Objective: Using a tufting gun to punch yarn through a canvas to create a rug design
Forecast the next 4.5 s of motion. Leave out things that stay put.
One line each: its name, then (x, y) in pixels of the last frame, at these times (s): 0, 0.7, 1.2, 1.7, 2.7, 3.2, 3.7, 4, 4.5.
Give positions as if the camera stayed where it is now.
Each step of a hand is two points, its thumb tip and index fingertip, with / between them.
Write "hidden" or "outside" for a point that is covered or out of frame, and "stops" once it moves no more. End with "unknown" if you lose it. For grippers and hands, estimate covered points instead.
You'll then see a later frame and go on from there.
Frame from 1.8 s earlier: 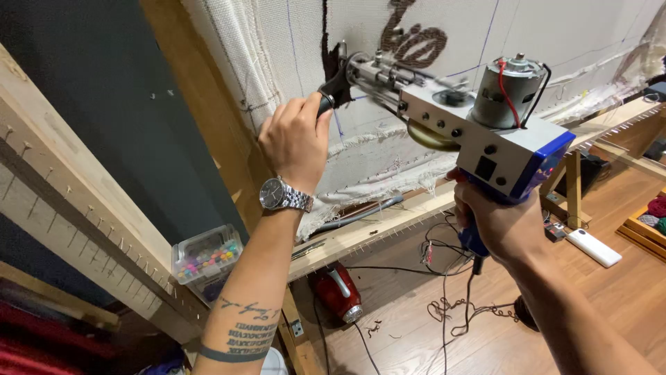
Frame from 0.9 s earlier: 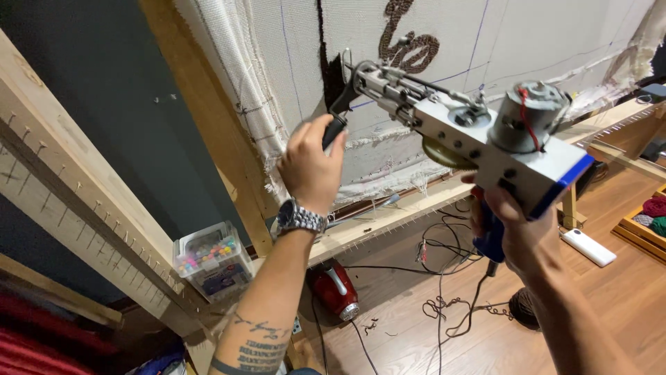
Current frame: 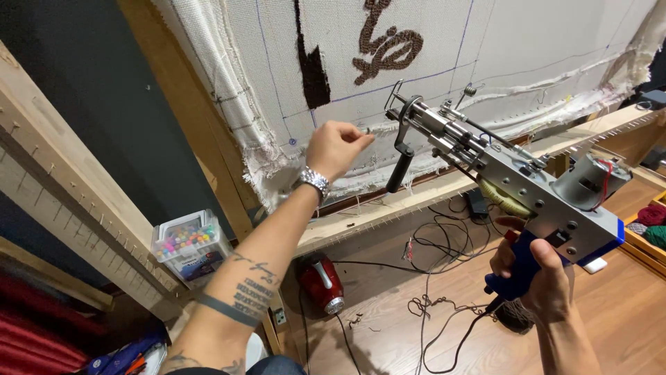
silver and blue tufting gun: (515, 190) (506, 196) (499, 206) (440, 257) (396, 284) (415, 289) (414, 289) (419, 284) (422, 284)
strand of brown yarn: (427, 306) (427, 306) (427, 306) (432, 301) (440, 293) (450, 275) (446, 285) (450, 278) (450, 278)
left hand: (374, 135)/(367, 149) (327, 67)/(322, 70) (393, 167)/(391, 178) (379, 243)/(374, 241) (370, 287)/(366, 287) (402, 291)/(391, 291) (406, 292)/(395, 294) (413, 288)/(402, 293) (417, 281)/(406, 286)
right hand: (537, 243)/(500, 221) (529, 247)/(490, 227) (540, 249)/(480, 239) (444, 310)/(443, 310) (431, 303)/(431, 306) (460, 277)/(452, 272) (450, 298)/(445, 289) (415, 317)/(424, 334) (405, 312)/(399, 324)

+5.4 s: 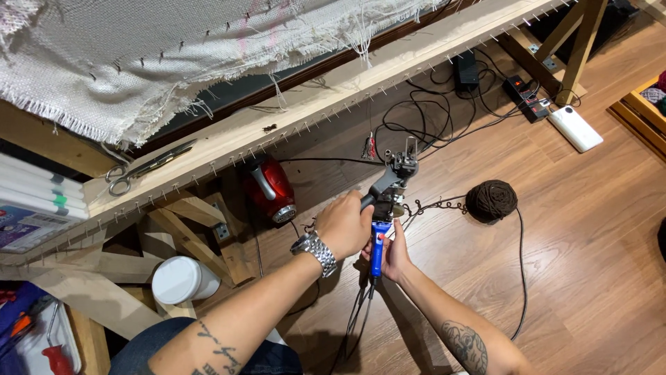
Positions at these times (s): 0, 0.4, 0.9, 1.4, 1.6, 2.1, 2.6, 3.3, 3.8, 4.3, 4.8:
silver and blue tufting gun: (387, 200) (376, 193) (381, 195) (367, 213) (358, 216) (362, 225) stops
strand of brown yarn: (421, 207) (421, 207) (421, 207) (405, 226) (419, 211) (432, 208) (444, 211) (454, 216) (462, 216) (438, 217) (432, 198)
left hand: (372, 209)/(361, 210) (360, 199)/(350, 206) (369, 201)/(358, 207) (357, 209)/(338, 214) (347, 213)/(333, 216) (348, 224)/(337, 219) (348, 222)/(343, 219) (404, 185)/(397, 185) (413, 184)/(414, 178) (393, 182)/(394, 177) (386, 185)/(386, 181)
right hand: (395, 218)/(371, 239) (368, 233)/(361, 241) (371, 233)/(364, 241) (395, 239)/(391, 235) (431, 210)/(427, 209) (437, 185)/(434, 174) (432, 197)/(430, 187) (416, 191)/(418, 163) (423, 185)/(419, 175) (400, 202)/(397, 198) (388, 204)/(384, 201)

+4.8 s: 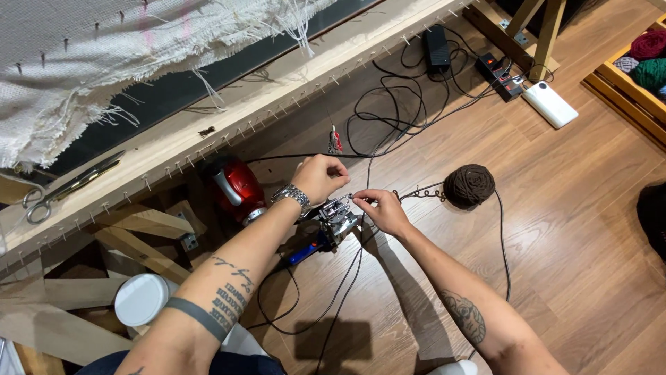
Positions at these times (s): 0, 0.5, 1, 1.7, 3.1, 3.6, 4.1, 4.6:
strand of brown yarn: (387, 195) (384, 195) (384, 193) (379, 191) (366, 213) (353, 208) (338, 213) (327, 213)
wire needle threader with red and white tag: (335, 140) (335, 140) (335, 140) (335, 138) (305, 232) (302, 232) (301, 235) (300, 237)
left hand: (348, 181)/(348, 176) (347, 185)/(348, 181) (344, 187)/(346, 187) (340, 140)/(322, 136) (308, 227)/(311, 216) (309, 222)/(311, 213) stops
right hand: (354, 200)/(350, 197) (350, 199)/(348, 195) (347, 206)/(346, 190) (356, 172)/(355, 166) (361, 179)/(365, 167) (355, 178)/(356, 175) (345, 201)/(344, 193) (342, 206)/(339, 195)

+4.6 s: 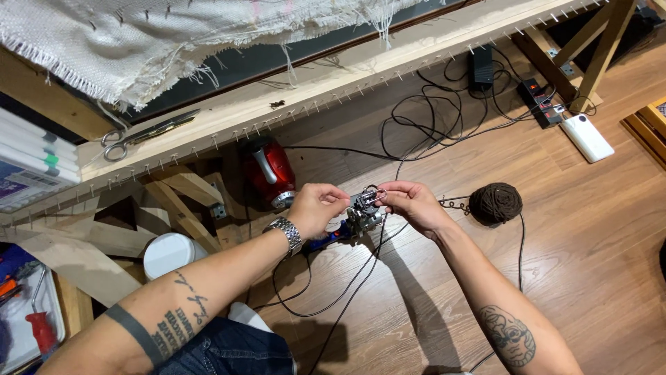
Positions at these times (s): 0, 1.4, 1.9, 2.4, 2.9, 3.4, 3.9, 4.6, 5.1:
strand of brown yarn: (381, 196) (416, 196) (418, 194) (418, 196) (415, 196) (405, 198) (397, 197) (394, 195) (389, 197)
wire needle threader with red and white tag: (333, 222) hidden hidden hidden (365, 207) (356, 206) (347, 209) (345, 211) (332, 218)
left hand: (348, 203)/(350, 197) (404, 187)/(404, 189) (407, 186)/(410, 183) (415, 197)/(412, 196) (407, 182)/(401, 184) (399, 188)/(399, 186) (379, 195)/(381, 187) (360, 203)/(356, 200) (344, 208)/(342, 205)
right hand: (381, 198)/(379, 187) (417, 193)/(414, 173) (418, 193)/(412, 183) (420, 194)/(415, 180) (413, 192)/(410, 183) (404, 194)/(400, 192) (404, 199)/(396, 194) (396, 196)/(389, 193) (387, 202)/(382, 186)

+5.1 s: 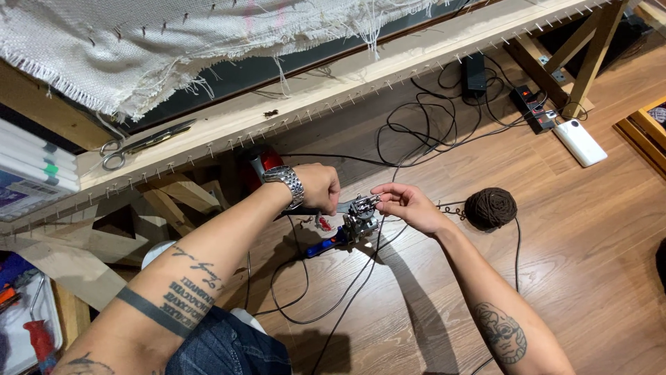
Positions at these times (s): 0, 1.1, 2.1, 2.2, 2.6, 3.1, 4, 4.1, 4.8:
silver and blue tufting gun: (356, 223) (356, 223) (356, 223) (356, 223) (354, 225) (359, 224) (514, 34) (523, 17) outside
strand of brown yarn: (380, 202) (380, 236) (380, 236) (380, 236) (380, 236) (380, 236) (380, 236) (390, 206) (448, 158)
wire needle threader with red and white tag: (325, 224) (299, 198) (287, 120) (292, 87) (293, 60) (318, 68) stops
left hand: (336, 214)/(334, 210) (297, 179)/(299, 177) (310, 156)/(307, 139) (315, 168)/(315, 152) (326, 240)/(326, 204) (331, 219)/(318, 212) (378, 114)/(375, 136) (387, 73)/(371, 130) outside
right hand: (379, 207)/(373, 192) (340, 164)/(334, 140) outside outside outside (448, 163)/(443, 156) (659, 95)/(598, 111) outside/(617, 98) unknown

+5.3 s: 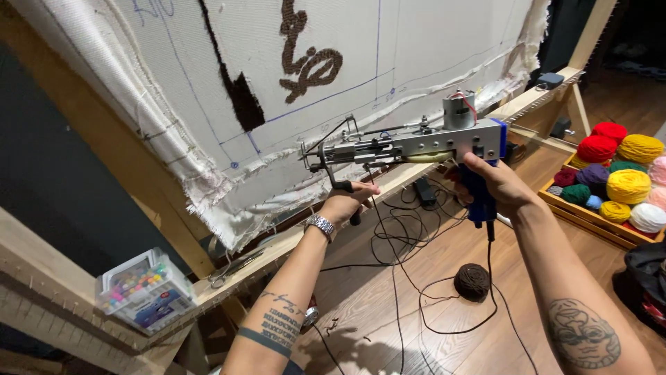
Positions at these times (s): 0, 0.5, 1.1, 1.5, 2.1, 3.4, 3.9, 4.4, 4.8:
silver and blue tufting gun: (425, 146) (414, 141) (374, 121) (394, 124) (463, 192) (409, 202) (382, 191) (381, 183) (380, 161)
strand of brown yarn: (389, 237) (382, 232) (355, 207) (358, 202) (412, 268) (378, 249) (370, 269) (341, 268) (336, 265)
left hand: (377, 193)/(377, 190) (351, 198)/(368, 177) (337, 150)/(347, 158) (340, 143)/(348, 152) (401, 186)/(407, 195) (356, 206)/(364, 211) (335, 202)/(344, 207) (336, 201)/(342, 203) (335, 177)/(342, 177)
right hand: (467, 157)/(460, 166) (462, 156)/(444, 169) (407, 172)/(422, 165) (460, 183)/(435, 160) (420, 274)/(412, 252) (476, 134)/(472, 127) (464, 236)/(444, 219) (416, 216)/(416, 225) (414, 215)/(404, 202)

